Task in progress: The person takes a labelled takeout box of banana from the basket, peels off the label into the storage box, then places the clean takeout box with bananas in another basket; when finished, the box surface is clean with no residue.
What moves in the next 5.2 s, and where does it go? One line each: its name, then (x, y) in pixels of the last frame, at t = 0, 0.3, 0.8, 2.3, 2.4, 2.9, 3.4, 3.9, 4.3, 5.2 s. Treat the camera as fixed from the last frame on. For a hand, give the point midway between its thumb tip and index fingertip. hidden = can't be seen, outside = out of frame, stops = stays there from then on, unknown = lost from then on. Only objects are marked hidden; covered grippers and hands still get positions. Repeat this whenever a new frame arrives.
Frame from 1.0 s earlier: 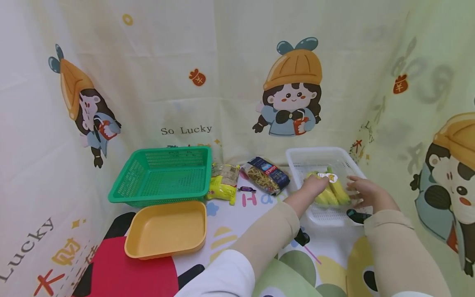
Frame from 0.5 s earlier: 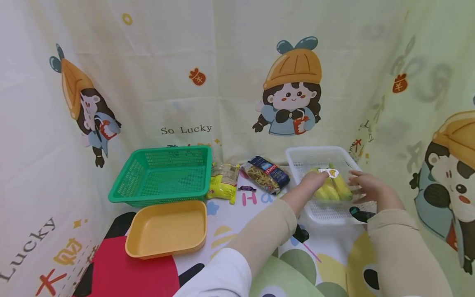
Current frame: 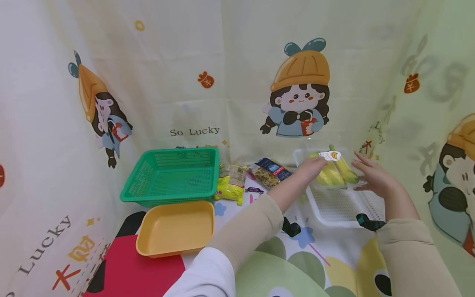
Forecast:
clear plastic box of bananas: (334, 168) (324, 165) (303, 169) (262, 185) (261, 185) (260, 199) (260, 206) (260, 208) (258, 209) (260, 212)
white banana sticker label: (330, 156) (322, 152) (305, 158) (262, 178) (262, 179) (261, 193) (262, 200) (261, 202) (259, 204) (260, 208)
right hand: (356, 156) (347, 152) (330, 154) (295, 162) (293, 165) (287, 181) (286, 188) (284, 191) stops

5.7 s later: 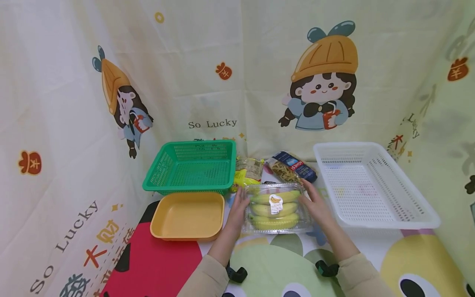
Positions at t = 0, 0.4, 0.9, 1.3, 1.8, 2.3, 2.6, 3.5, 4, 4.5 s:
white banana sticker label: (276, 204) (276, 204) (275, 205) (275, 204) (274, 200) (282, 181) (281, 187) stops
right hand: (301, 188) (288, 195) (279, 213) (279, 213) (280, 204) (285, 186) (284, 186) (286, 184) (286, 186) (284, 190)

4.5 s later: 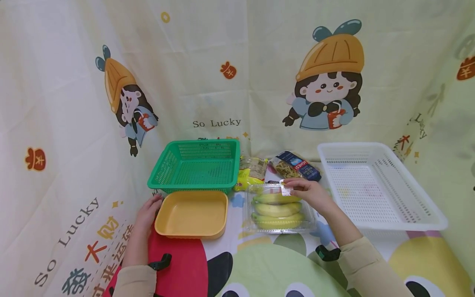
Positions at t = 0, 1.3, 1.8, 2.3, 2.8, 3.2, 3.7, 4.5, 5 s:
white banana sticker label: (286, 189) (284, 190) (283, 190) (272, 183) (247, 185) (227, 189) (211, 204) (199, 211) (199, 210)
orange plastic storage tray: (192, 214) (208, 215) (208, 216) (207, 213) stops
left hand: (157, 198) (180, 201) stops
right hand: (288, 190) (286, 191) (283, 187) (273, 181) (248, 185) (229, 190) (213, 205) (200, 210) (200, 210)

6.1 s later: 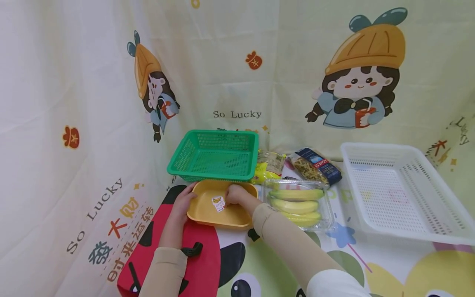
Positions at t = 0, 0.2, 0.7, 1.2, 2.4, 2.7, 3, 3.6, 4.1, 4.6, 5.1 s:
white banana sticker label: (218, 203) (218, 203) (218, 203) (218, 203) (211, 203) (208, 203) stops
orange plastic storage tray: (221, 205) (222, 204) (222, 204) (223, 204) (214, 203) (211, 202) (209, 203) stops
left hand: (195, 189) (195, 189) (196, 189) (195, 189) (186, 188) (183, 188) (180, 188) (174, 184) (205, 181) (258, 190) (262, 188)
right hand: (226, 205) (227, 205) (246, 191) (310, 182) (327, 191) unknown

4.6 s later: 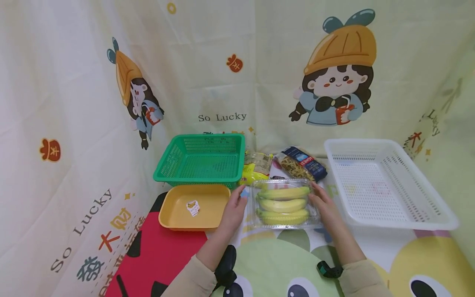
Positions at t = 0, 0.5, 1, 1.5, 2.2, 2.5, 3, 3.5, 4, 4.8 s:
clear plastic box of bananas: (284, 204) (284, 203) (284, 203) (282, 197) (262, 175) (252, 172) (240, 163) (229, 159) (221, 157) (215, 155)
left hand: (245, 191) (250, 189) (252, 188) (249, 180) (227, 162) (217, 158) (207, 151) (198, 145) (190, 143) (184, 145)
right hand: (313, 189) (313, 188) (313, 189) (314, 181) (291, 158) (280, 154) (266, 145) (254, 140) (246, 140) (236, 142)

